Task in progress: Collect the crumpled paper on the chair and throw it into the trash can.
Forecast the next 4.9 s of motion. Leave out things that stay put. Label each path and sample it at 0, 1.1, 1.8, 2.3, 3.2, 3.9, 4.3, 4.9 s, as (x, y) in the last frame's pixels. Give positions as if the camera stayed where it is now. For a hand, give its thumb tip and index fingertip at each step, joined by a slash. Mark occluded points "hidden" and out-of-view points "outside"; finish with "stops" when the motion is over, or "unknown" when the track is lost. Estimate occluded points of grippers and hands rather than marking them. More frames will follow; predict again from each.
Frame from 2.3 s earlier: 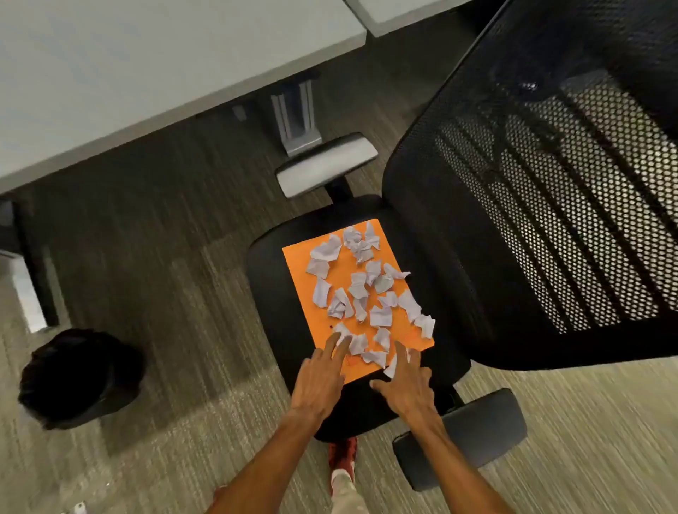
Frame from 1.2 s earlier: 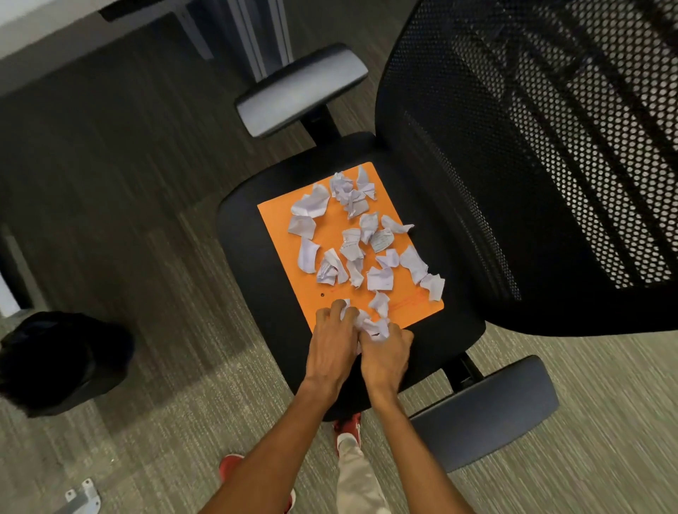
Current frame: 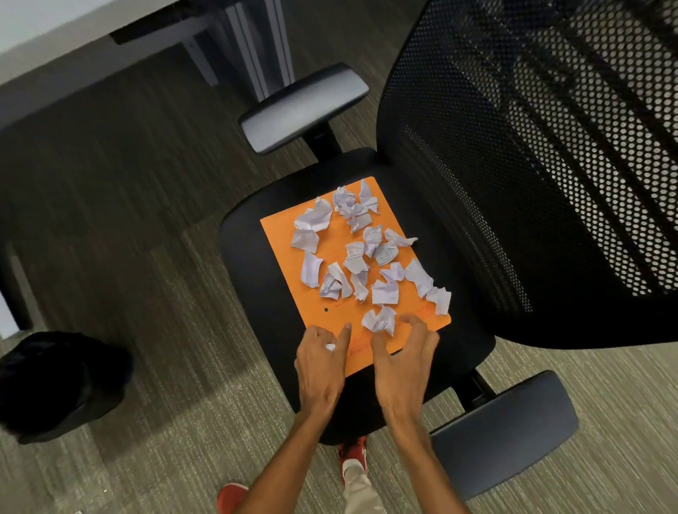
handful of crumpled white paper: (331, 346) (331, 300) (335, 293) (349, 302) (189, 330) (70, 404) (70, 403) (82, 376)
handful of crumpled white paper: (381, 322) (377, 322) (387, 294) (383, 310) (226, 337) (95, 380) (102, 374) (95, 364)
left hand: (341, 323)/(335, 348) (344, 302)/(337, 295) (361, 300)/(336, 270) (348, 301)/(341, 314) (90, 358)/(70, 392) outside outside outside
right hand: (373, 328)/(397, 314) (372, 327)/(368, 322) (375, 309)/(389, 272) (379, 310)/(378, 306) (104, 347)/(103, 358) outside outside outside

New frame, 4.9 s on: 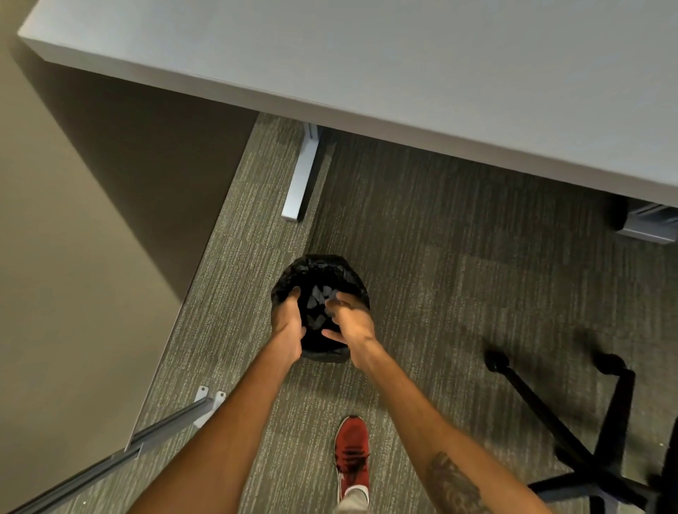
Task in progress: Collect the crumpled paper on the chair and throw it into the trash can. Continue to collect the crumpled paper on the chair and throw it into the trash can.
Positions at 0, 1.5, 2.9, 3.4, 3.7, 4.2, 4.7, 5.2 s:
left hand: (299, 291)/(306, 297) outside outside outside outside outside outside outside
right hand: (327, 302)/(335, 294) outside outside outside outside outside outside outside

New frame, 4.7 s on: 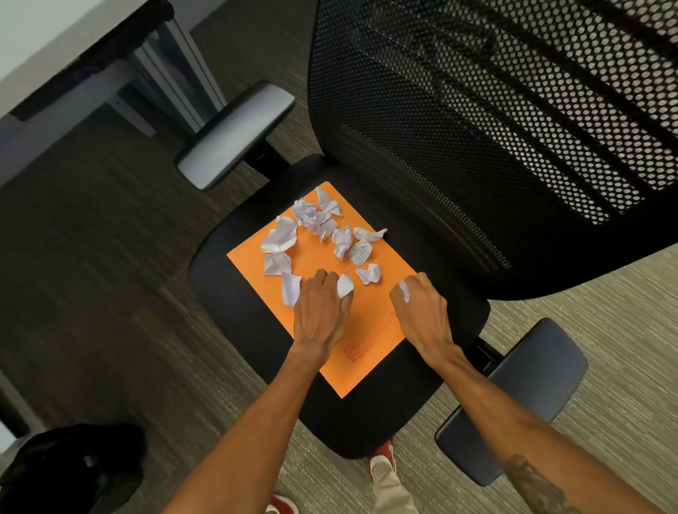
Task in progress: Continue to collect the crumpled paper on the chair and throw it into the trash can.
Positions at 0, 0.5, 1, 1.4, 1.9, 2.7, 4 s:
handful of crumpled white paper: (342, 285) (298, 288) (311, 294) (302, 295) (288, 272) (294, 280) (143, 373)
handful of crumpled white paper: (406, 290) (369, 275) (366, 295) (367, 288) (351, 243) (353, 273) (175, 363)
left hand: (345, 285)/(335, 291) (290, 306)/(294, 273) (299, 303)/(299, 285) (301, 298)/(289, 297) (284, 280)/(273, 270) (293, 280)/(279, 282) (16, 434)/(12, 442)
right hand: (396, 284)/(403, 298) (356, 286)/(358, 266) (358, 296)/(362, 294) (359, 284)/(355, 278) (333, 255)/(336, 215) (329, 276)/(334, 273) (4, 447)/outside

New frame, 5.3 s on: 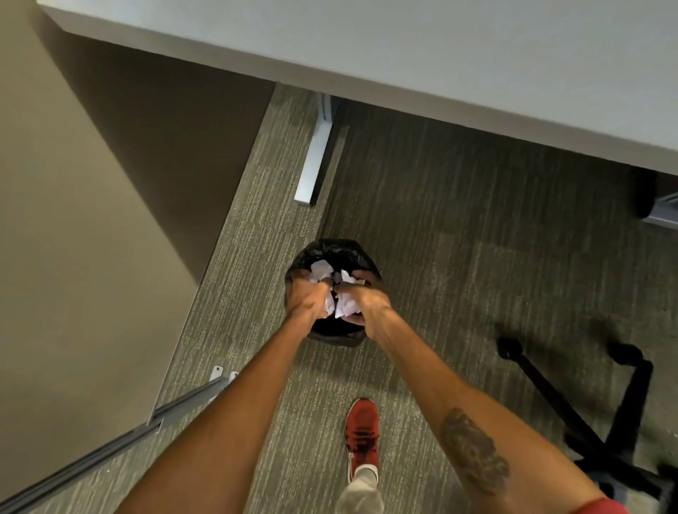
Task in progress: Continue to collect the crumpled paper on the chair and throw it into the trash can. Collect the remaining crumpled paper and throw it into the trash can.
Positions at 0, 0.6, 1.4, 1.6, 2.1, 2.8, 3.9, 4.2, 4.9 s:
handful of crumpled white paper: (322, 278) (330, 290) stops
left hand: (331, 279)/(315, 276) (336, 286)/(322, 278) (494, 339)/(475, 293) (578, 374)/(565, 322) outside outside outside outside outside
right hand: (334, 286)/(344, 279) (349, 281)/(354, 270) (513, 362)/(531, 316) (605, 397)/(630, 351) outside outside outside outside outside

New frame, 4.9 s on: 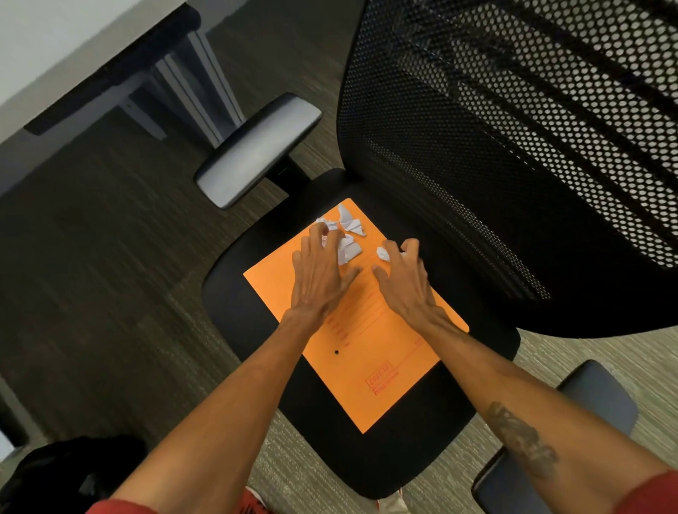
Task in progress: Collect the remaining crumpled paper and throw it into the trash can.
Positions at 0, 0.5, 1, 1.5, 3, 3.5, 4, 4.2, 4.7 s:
handful of crumpled white paper: (339, 248) (356, 276) (332, 283) (325, 227) (247, 296) (112, 397) (20, 489) outside outside
handful of crumpled white paper: (386, 254) (373, 282) (381, 282) (357, 224) (280, 293) (143, 377) (52, 458) (53, 490) (47, 502)
left hand: (360, 267)/(339, 237) (355, 275)/(349, 264) (337, 282)/(328, 271) (323, 236)/(320, 195) (219, 313)/(214, 317) (37, 444)/(44, 442) outside outside outside
right hand: (376, 267)/(385, 244) (370, 281)/(370, 271) (377, 293)/(369, 278) (358, 235)/(362, 204) (240, 310)/(249, 314) (51, 431)/(61, 432) outside outside outside

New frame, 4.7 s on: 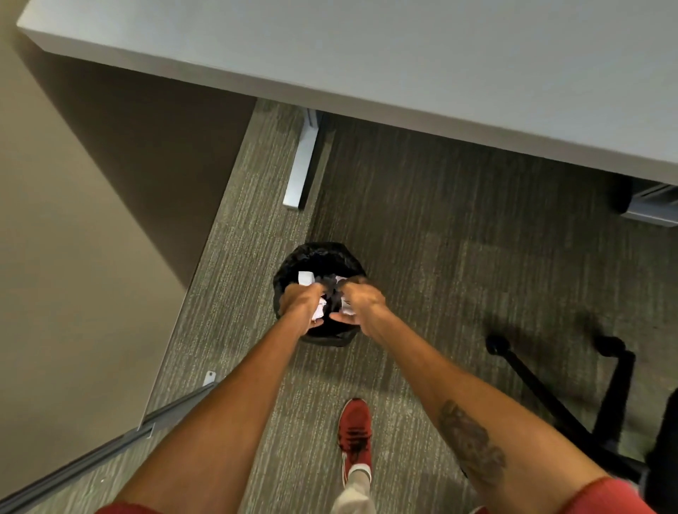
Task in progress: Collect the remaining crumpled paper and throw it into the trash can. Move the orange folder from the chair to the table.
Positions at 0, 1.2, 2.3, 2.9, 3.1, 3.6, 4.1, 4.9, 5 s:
handful of crumpled white paper: (311, 294) hidden (339, 307) stops
left hand: (329, 288)/(321, 296) (348, 290)/(326, 279) outside outside outside outside outside outside outside
right hand: (332, 289)/(337, 288) (374, 306)/(376, 280) outside outside outside outside outside outside outside

